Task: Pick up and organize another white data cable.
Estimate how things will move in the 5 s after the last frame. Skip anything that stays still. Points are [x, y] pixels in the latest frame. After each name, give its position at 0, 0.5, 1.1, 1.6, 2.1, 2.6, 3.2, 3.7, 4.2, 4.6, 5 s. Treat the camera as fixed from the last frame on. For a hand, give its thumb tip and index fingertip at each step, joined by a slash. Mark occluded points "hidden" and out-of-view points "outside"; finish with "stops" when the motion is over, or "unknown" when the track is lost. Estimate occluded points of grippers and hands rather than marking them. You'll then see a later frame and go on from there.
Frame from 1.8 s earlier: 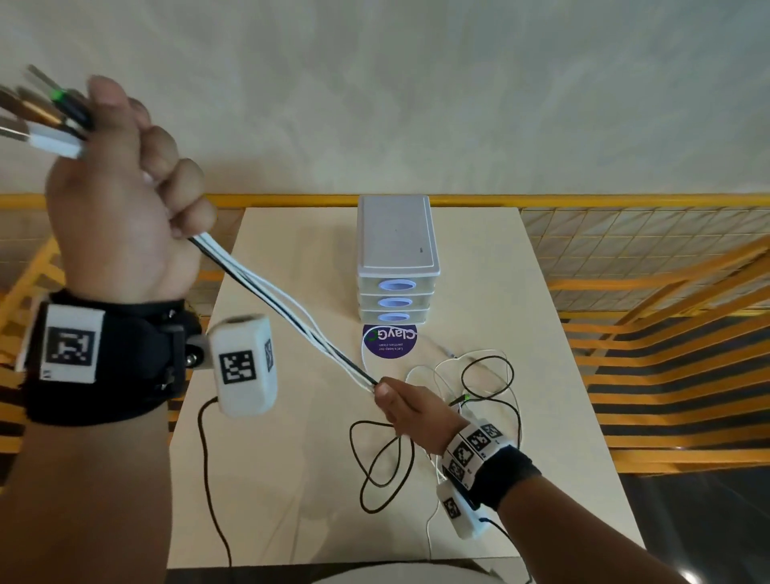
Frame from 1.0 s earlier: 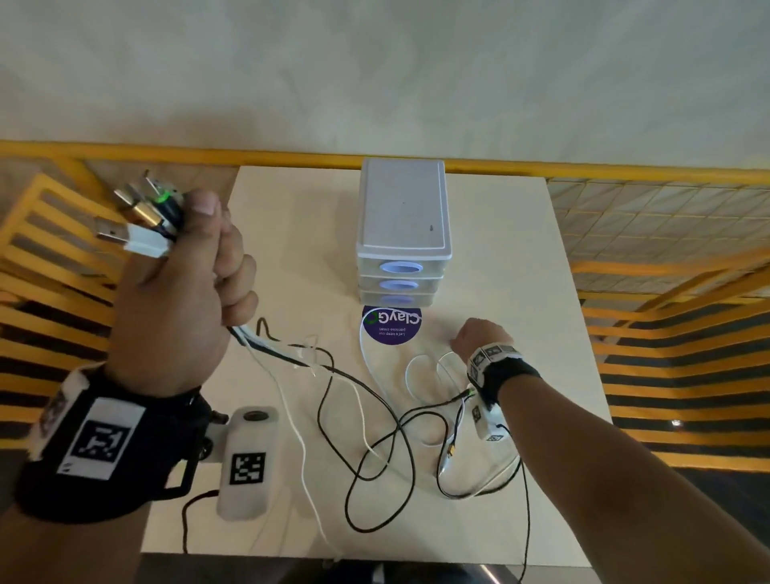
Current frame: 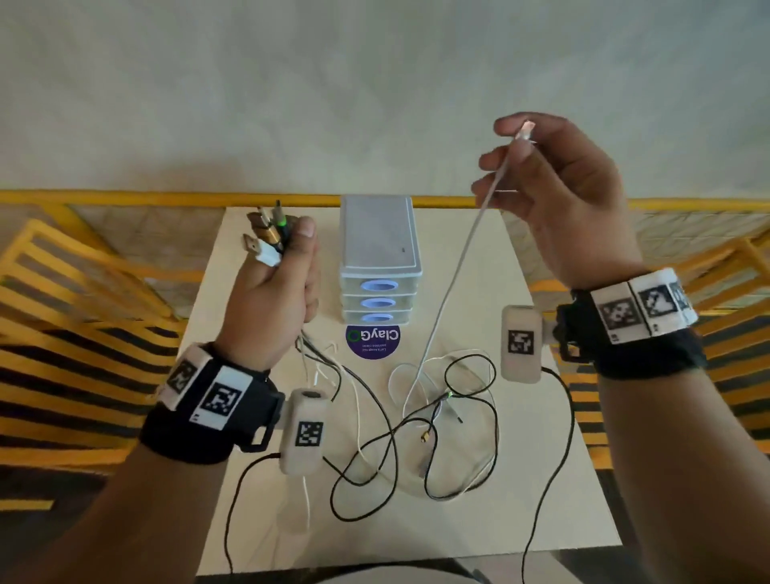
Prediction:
bundle of black and white data cables: [322, 358] [330, 367] [336, 358] [294, 299] [302, 310] [347, 378] [311, 325] [306, 317] [303, 332] [365, 379] [378, 381]
white data cable: [445, 301] [345, 329] [340, 328] [319, 293] [341, 326] [390, 335] [354, 267] [368, 243] [402, 239] [450, 240] [418, 289]
left hand: [307, 222]/[301, 261] [348, 233]/[356, 276] [332, 222]/[335, 258] [211, 150]/[237, 193] [270, 155]/[282, 205] [382, 274]/[370, 289] [299, 187]/[309, 221] [269, 174]/[286, 214] [258, 200]/[269, 228] [397, 281]/[401, 281] [412, 311]/[411, 335]
right hand: [523, 148]/[496, 135] [356, 265]/[355, 256] [344, 277]/[360, 270] [381, 327]/[388, 359] [395, 324]/[405, 355] [398, 289]/[390, 307] [416, 322]/[415, 367] [438, 307]/[428, 337] [515, 262]/[504, 281] [458, 233]/[444, 244] [467, 220]/[455, 227]

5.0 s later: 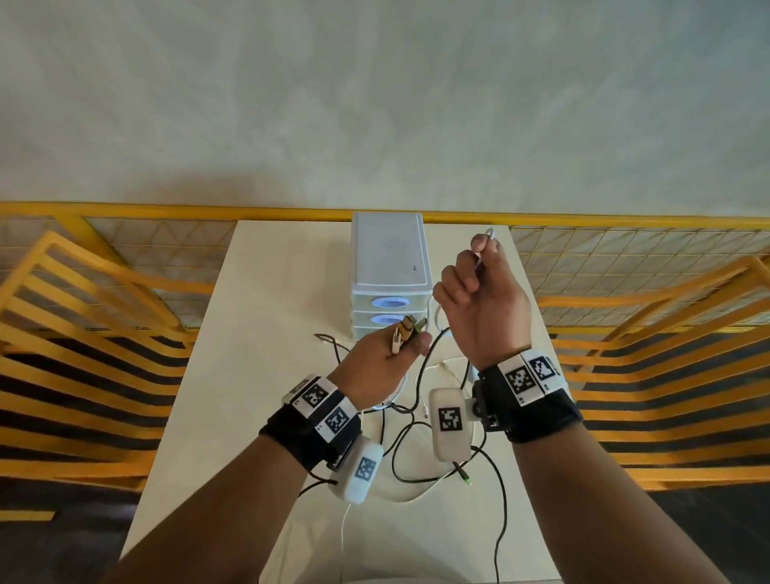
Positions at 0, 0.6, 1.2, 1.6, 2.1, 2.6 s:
bundle of black and white data cables: [391, 403] [398, 415] [362, 369] [311, 286] [350, 286] [344, 279]
white data cable: [438, 315] [491, 316] [465, 425] [362, 359] hidden hidden
left hand: [426, 332]/[425, 357] [414, 373]/[404, 379] [355, 267]/[354, 273] [240, 32]/[269, 91] [309, 96]/[330, 140] [323, 160]/[359, 185]
right hand: [484, 244]/[472, 252] [575, 198]/[580, 205] [481, 384]/[482, 414] [462, 385]/[477, 352] [348, 263]/[334, 307] [363, 297]/[367, 336]

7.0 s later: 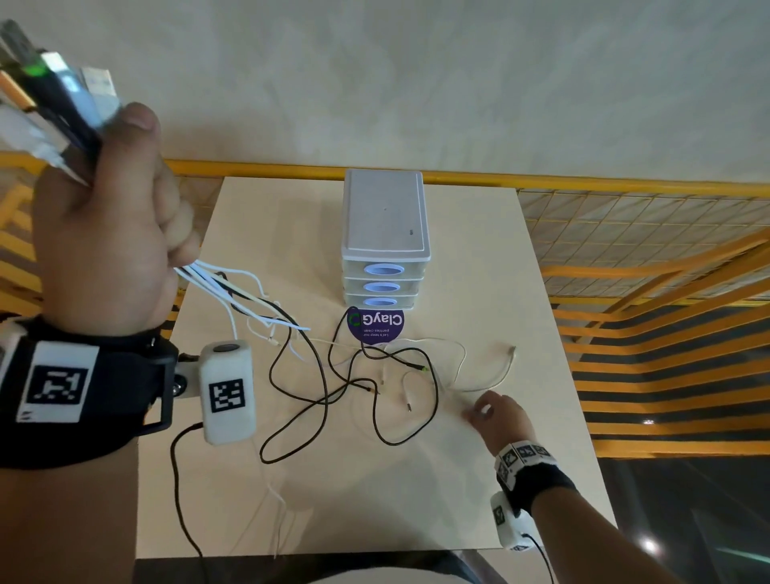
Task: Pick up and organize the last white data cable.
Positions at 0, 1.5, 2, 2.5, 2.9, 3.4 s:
bundle of black and white data cables: [247, 301] hidden hidden [243, 299] [265, 307] [287, 329]
thin white data cable: [461, 365] [461, 365] [461, 365] [433, 334] [431, 314] [463, 303]
right hand: [465, 412]/[476, 410] [478, 393]/[479, 392] [430, 372]/[420, 362] [429, 370]/[430, 371] [446, 297]/[444, 303] [470, 262]/[465, 269]

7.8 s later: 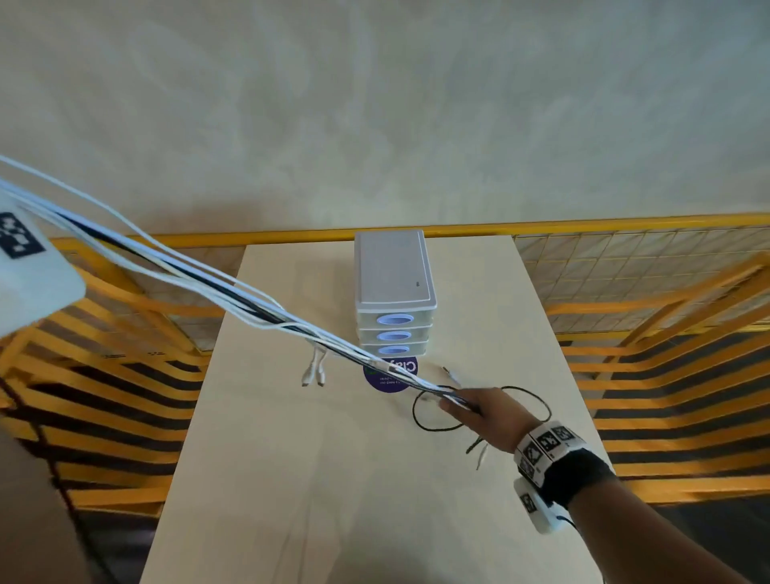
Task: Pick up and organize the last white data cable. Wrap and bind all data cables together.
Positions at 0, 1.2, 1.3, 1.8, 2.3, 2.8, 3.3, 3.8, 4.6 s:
bundle of black and white data cables: hidden hidden [341, 410] [420, 367] [393, 370] [376, 355] [373, 351] [404, 326] [368, 314]

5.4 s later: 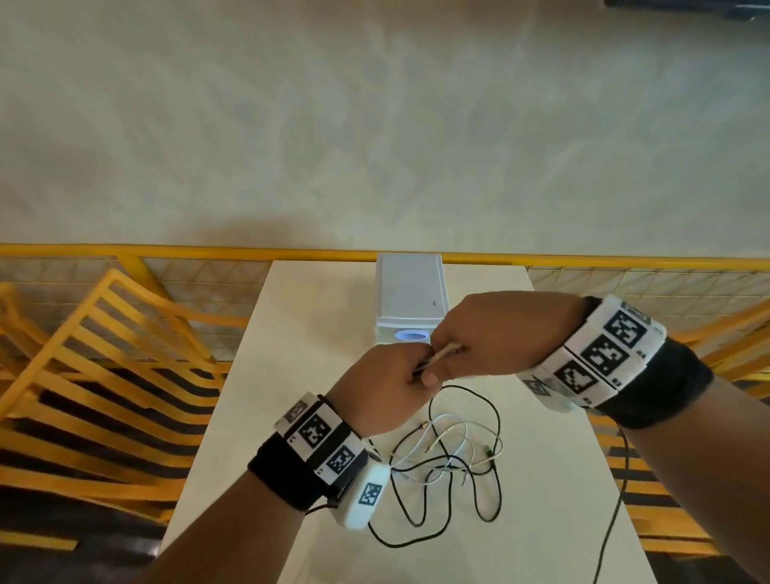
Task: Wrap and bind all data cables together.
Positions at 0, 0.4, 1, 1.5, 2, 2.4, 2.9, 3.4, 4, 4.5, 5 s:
bundle of black and white data cables: [431, 364] [427, 356] [392, 345] [379, 341] [380, 372] [376, 366] [379, 354] [365, 365] [372, 382] [401, 387] [415, 397]
left hand: [437, 371]/[416, 387] [439, 364]/[419, 380] [412, 284]/[375, 313] [392, 275]/[377, 300] [398, 304]/[376, 323] [374, 308]/[359, 321] [396, 307]/[397, 307] [349, 274]/[354, 318] [359, 307]/[365, 338] [417, 405]/[406, 384] [400, 405]/[395, 404]
right hand: [420, 372]/[459, 366] [439, 346]/[458, 358] [399, 322]/[403, 342] [386, 340]/[392, 329] [375, 369]/[363, 381] [371, 370]/[377, 390] [369, 367]/[370, 379] [375, 396]/[392, 406] [426, 392]/[423, 402] [419, 380]/[430, 402] [394, 406]/[414, 409]

